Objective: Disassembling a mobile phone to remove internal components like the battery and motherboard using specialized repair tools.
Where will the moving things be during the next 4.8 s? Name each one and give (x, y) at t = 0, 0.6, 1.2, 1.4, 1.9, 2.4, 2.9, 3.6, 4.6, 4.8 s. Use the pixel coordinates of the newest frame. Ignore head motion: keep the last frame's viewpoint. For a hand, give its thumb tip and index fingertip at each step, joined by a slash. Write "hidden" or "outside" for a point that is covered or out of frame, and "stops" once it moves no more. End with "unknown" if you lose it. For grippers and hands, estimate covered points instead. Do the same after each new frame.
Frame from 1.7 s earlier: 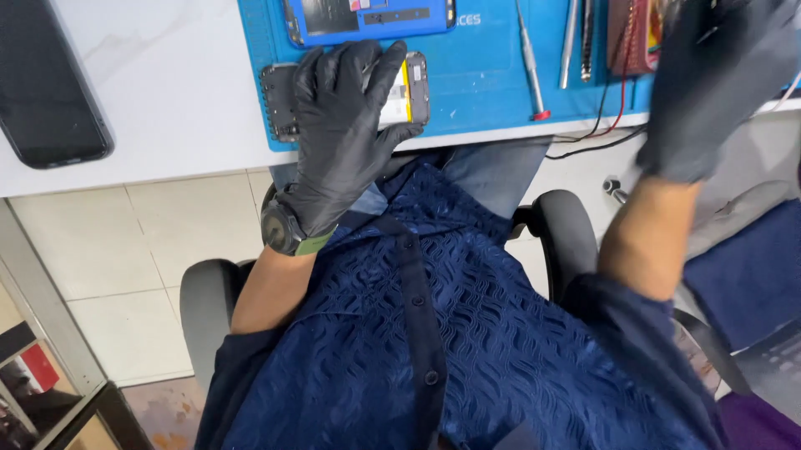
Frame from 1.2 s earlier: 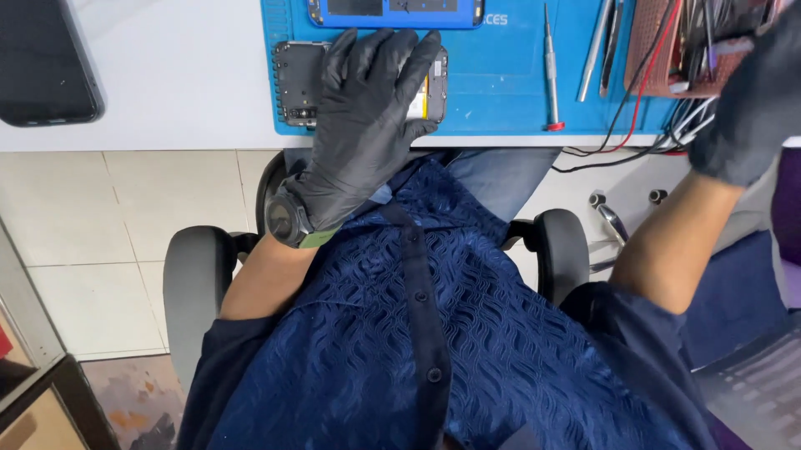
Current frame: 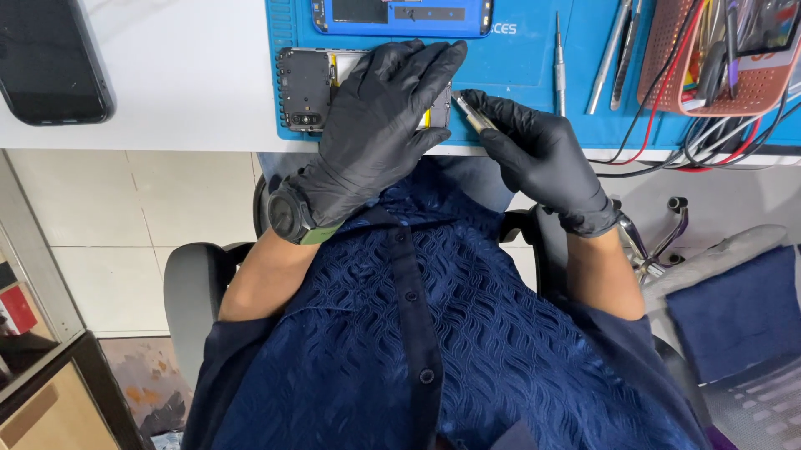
beige utility knife: (484, 124) (490, 134) (492, 138) (492, 131) (490, 137) (485, 131) (486, 133) (495, 130) (485, 144) (485, 146)
left hand: (442, 124)/(459, 47) (443, 121)/(458, 47) (440, 122)/(459, 46) (441, 126)/(462, 45) (438, 129)/(461, 50) (443, 130)/(462, 47) (445, 108)/(458, 45) (412, 87)/(477, 43) (441, 107)/(458, 34) (440, 132)/(461, 54)
right hand: (482, 134)/(470, 96) (474, 148)/(473, 98) (475, 148)/(473, 99) (479, 141)/(467, 99) (478, 144)/(471, 100) (470, 140)/(474, 89) (468, 140)/(471, 90) (476, 133)/(461, 103) (470, 146)/(473, 106) (471, 144)/(470, 106)

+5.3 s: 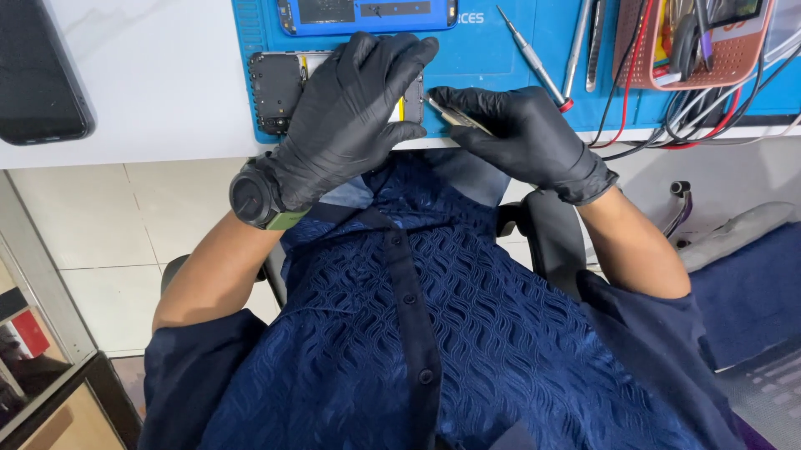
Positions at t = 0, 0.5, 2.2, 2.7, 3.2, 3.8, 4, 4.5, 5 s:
beige utility knife: (471, 124) (467, 114) hidden (560, 24) stops
black plastic speaker cover: (413, 94) (412, 92) hidden (382, 9) (381, 4) outside outside outside outside
right hand: (451, 134)/(438, 91) (452, 126)/(431, 93) (578, 37)/outside (439, 42)/(434, 2) outside (399, 10)/(401, 11) (399, 0)/(408, 5) outside outside

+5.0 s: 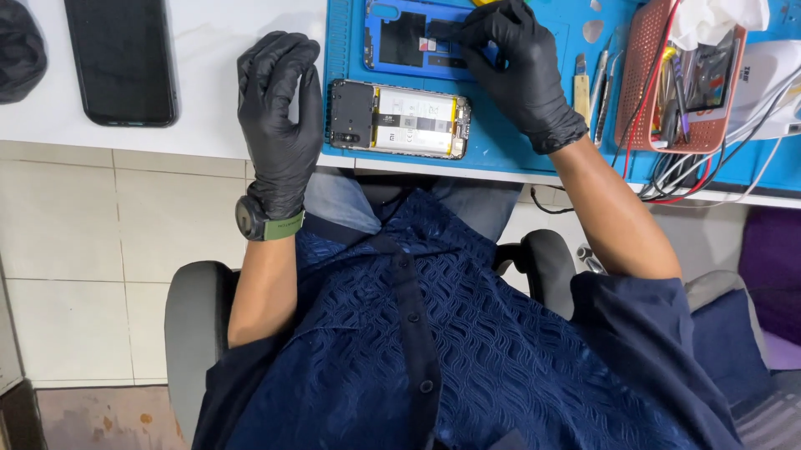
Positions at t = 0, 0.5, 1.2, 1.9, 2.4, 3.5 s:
red-capped precision screwdriver: (554, 113) (554, 113) (554, 113) (553, 107) (552, 107) (510, 109)
black plastic speaker cover: (448, 30) (470, 31) hidden hidden hidden hidden
left hand: (304, 65)/(313, 47) (327, 85)/(323, 58) (429, 121)/(482, 90) (425, 119)/(501, 102) (437, 111)/(491, 86) (457, 160)/(453, 116)
right hand: (465, 40)/(470, 46) (510, 35)/(508, 22) (538, 137)/(546, 119) (552, 121)/(560, 106) (555, 123)/(561, 105) (522, 103)/(522, 88)

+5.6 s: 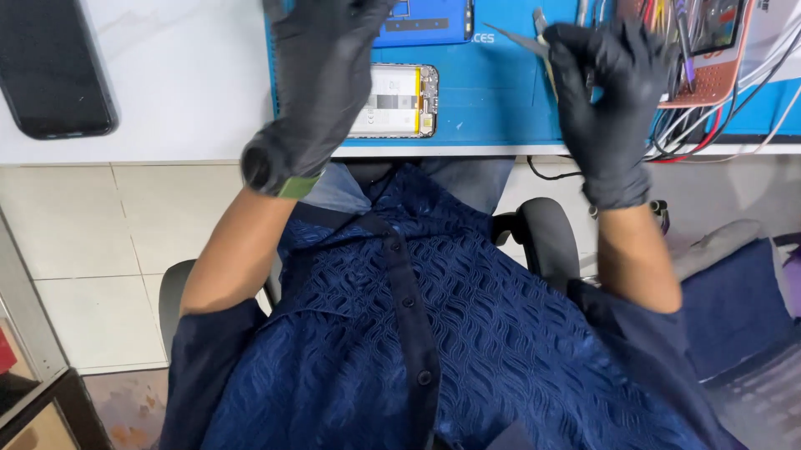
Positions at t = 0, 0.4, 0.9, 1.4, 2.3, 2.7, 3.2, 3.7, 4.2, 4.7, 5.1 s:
beige utility knife: (549, 69) (554, 72) (508, 101) (467, 127) (451, 158) (449, 148) (449, 159) (450, 161) (497, 123) (560, 89) (562, 76)
red-capped precision screwdriver: (536, 46) (514, 82) stops
left hand: (332, 16)/outside (435, 132)/(425, 71) (431, 127)/(429, 78) (435, 130)/(419, 83) (434, 135)/(423, 81) (431, 133)/(424, 80) (432, 137)/(424, 77) (433, 120)/(422, 75) (419, 47)/(390, 79) (415, 63)/(401, 78) (404, 86)/(385, 69)
right hand: (555, 40)/(552, 37) (556, 81)/(564, 58) (549, 82)/(535, 37) (467, 129)/(455, 102) (444, 164)/(444, 126) (449, 160)/(445, 122) (443, 160)/(447, 125) (442, 163)/(445, 127) (483, 131)/(494, 98) (540, 60)/(548, 27) (434, 79)/(437, 58)

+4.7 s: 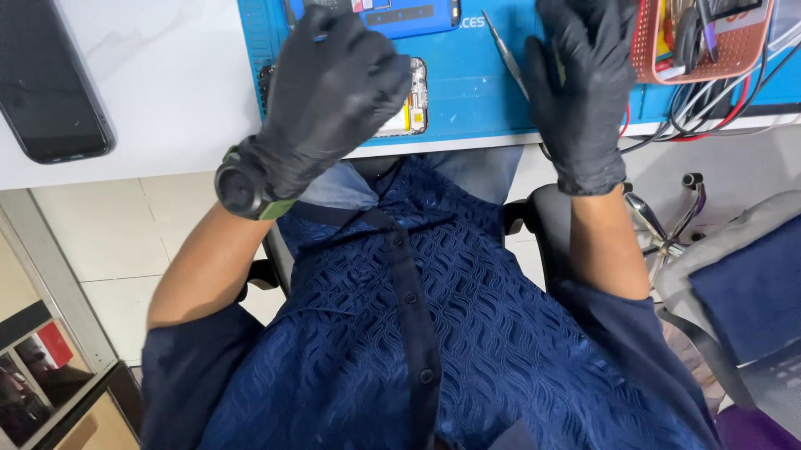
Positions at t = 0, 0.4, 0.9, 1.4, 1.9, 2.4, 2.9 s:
small charging circuit board: (418, 84) (414, 72) (410, 68) (392, 70) (398, 88) (403, 62) (480, 70)
left hand: (400, 53)/(386, 70) (392, 78)/(370, 62) (376, 68)/(388, 72) (358, 71)/(361, 60) (391, 87)/(372, 51) (394, 62)/(386, 62) (408, 101)/(393, 22)
right hand: (538, 37)/outside (424, 68)/(424, 44) (420, 63)/(423, 45) (412, 97)/(410, 66) (412, 87)/(404, 80) (404, 74)/(405, 64) (474, 88)/(480, 65)

